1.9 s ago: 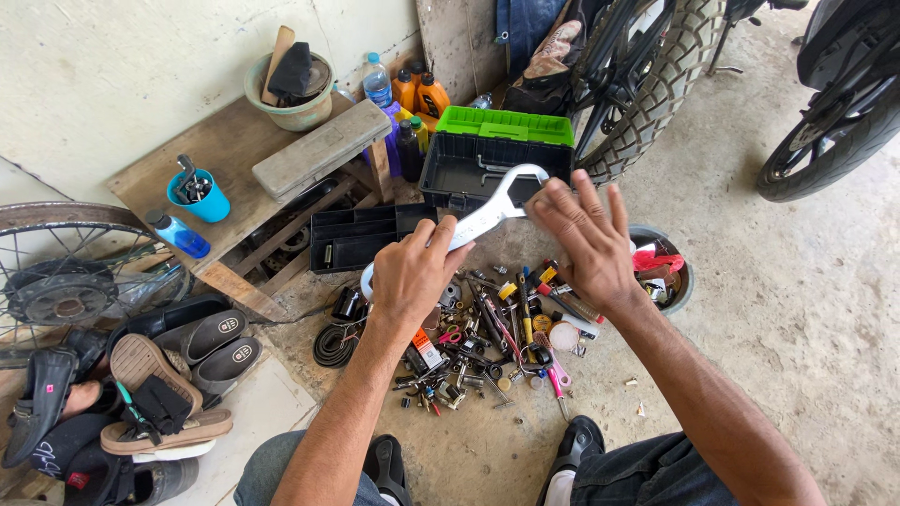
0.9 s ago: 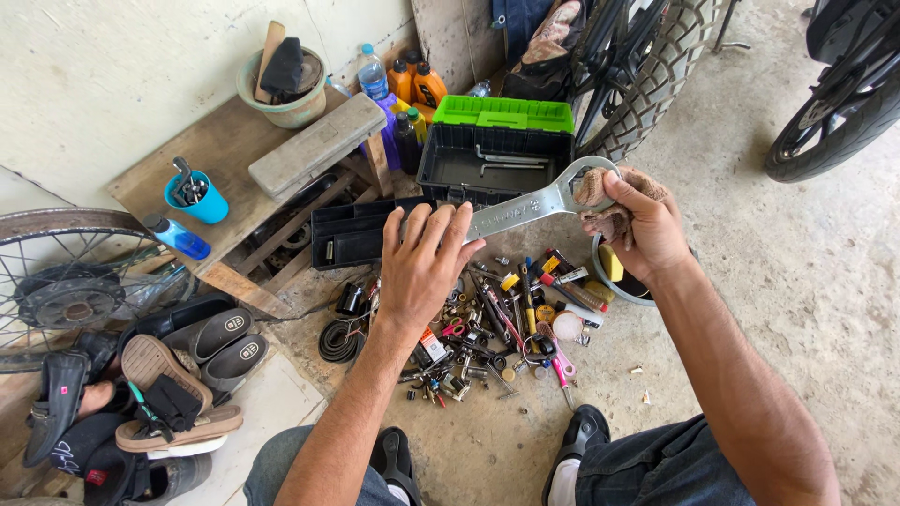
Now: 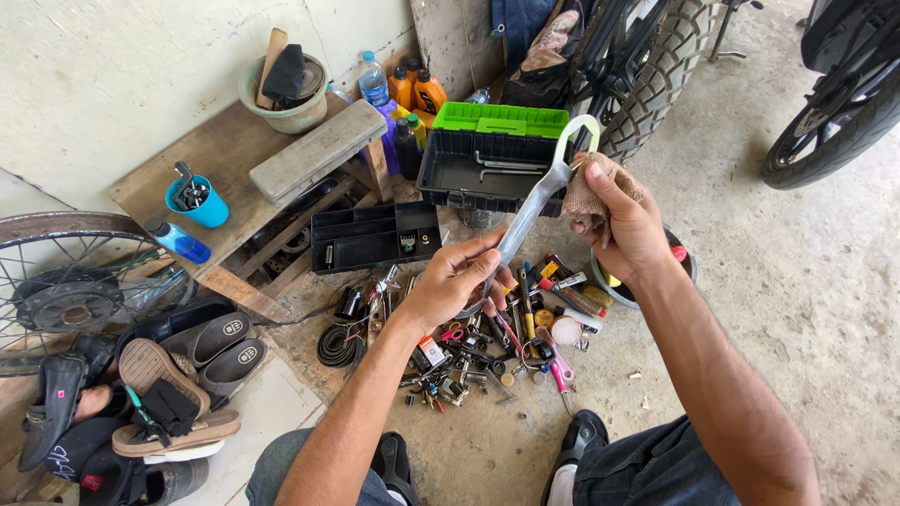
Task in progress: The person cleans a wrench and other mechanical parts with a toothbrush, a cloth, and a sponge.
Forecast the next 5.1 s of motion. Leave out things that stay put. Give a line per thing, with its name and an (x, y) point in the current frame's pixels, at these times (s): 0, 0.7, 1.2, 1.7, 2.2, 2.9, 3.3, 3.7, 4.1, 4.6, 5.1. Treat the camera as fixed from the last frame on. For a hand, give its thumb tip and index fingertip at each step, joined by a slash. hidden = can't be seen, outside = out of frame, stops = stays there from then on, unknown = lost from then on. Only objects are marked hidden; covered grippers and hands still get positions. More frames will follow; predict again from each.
silver double-ended ring wrench: (523, 222) (490, 218) (491, 226) (479, 230) (470, 235) (475, 237) (490, 243) (494, 235) (493, 237) (461, 187) (425, 175)
small brownish cloth rag: (596, 195) (565, 201) (531, 201) hidden hidden (509, 211) (557, 195) (597, 169) (545, 220) (486, 280) (497, 284)
left hand: (493, 255)/(511, 226) (480, 246)/(464, 211) (492, 247)/(466, 224) (471, 251)/(456, 227) (470, 253)/(452, 230) (470, 258)/(450, 236) (479, 267)/(461, 242) (488, 260)/(468, 233) (496, 256)/(474, 231) (452, 222)/(430, 204) (467, 204)/(450, 208)
right hand: (596, 166)/(580, 157) (575, 169)/(562, 167) (543, 199)/(535, 170) (498, 253)/(471, 225) (497, 243)/(500, 194) (532, 221)/(508, 189) (562, 183)/(557, 153) (617, 163)/(616, 133) (527, 221)/(509, 191) (500, 273)/(477, 249) (494, 251)/(478, 244)

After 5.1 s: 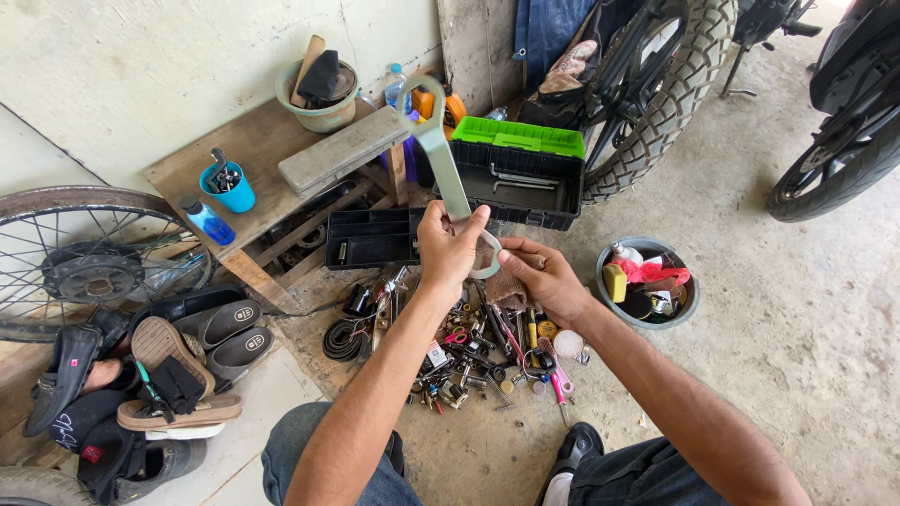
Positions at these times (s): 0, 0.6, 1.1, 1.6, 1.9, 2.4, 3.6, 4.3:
silver double-ended ring wrench: (447, 177) (485, 186) (480, 257) (472, 228) (484, 230) (474, 235) (475, 260) (461, 250)
small brownish cloth rag: (508, 285) (567, 260) (584, 261) (610, 181) (530, 211) hidden hidden hidden
left hand: (484, 206)/(468, 210) (489, 228)/(452, 195) (486, 276)/(461, 242) (486, 240)/(457, 225) (497, 244)/(466, 230) (488, 247)/(454, 231) (481, 273)/(462, 253) (474, 263)/(443, 252)
right hand: (507, 253)/(491, 246) (560, 221)/(545, 231) (566, 236)/(552, 238) (599, 171)/(613, 158) (539, 217)/(533, 187) (551, 237)/(523, 219) (505, 275)/(475, 253) (583, 213)/(562, 197)

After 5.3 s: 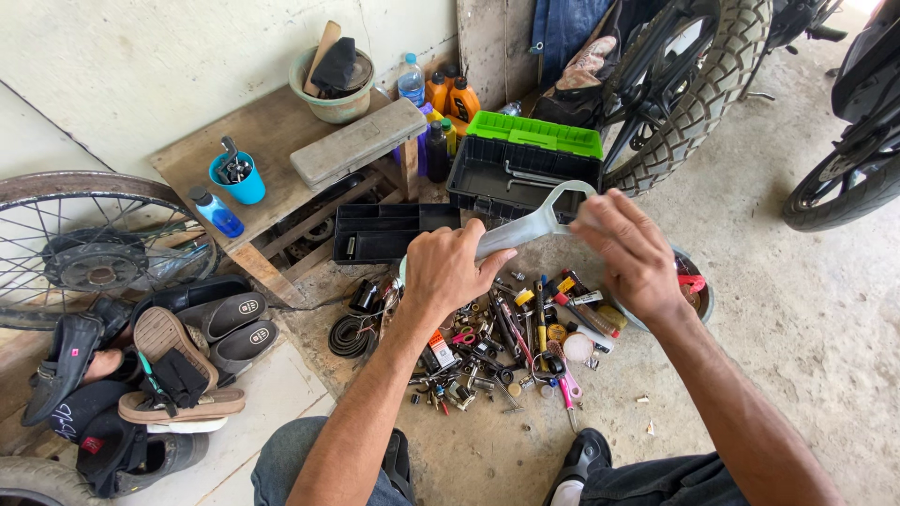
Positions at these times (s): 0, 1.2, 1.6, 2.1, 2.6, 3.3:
silver double-ended ring wrench: (498, 239) (497, 272) (491, 279) (488, 273) (485, 266) (509, 236)
small brownish cloth rag: hidden (572, 323) (558, 352) (567, 336) stops
left hand: (513, 252)/(476, 245) (507, 281)/(482, 274) (499, 287)/(475, 282) (499, 285)/(475, 272) (481, 288)/(457, 268) (471, 253)/(459, 222)
right hand: (613, 233)/(576, 224) (575, 319)/(579, 310) (552, 350)/(561, 345) (565, 269)/(551, 274) (572, 237)/(557, 238) (591, 225)/(582, 233)

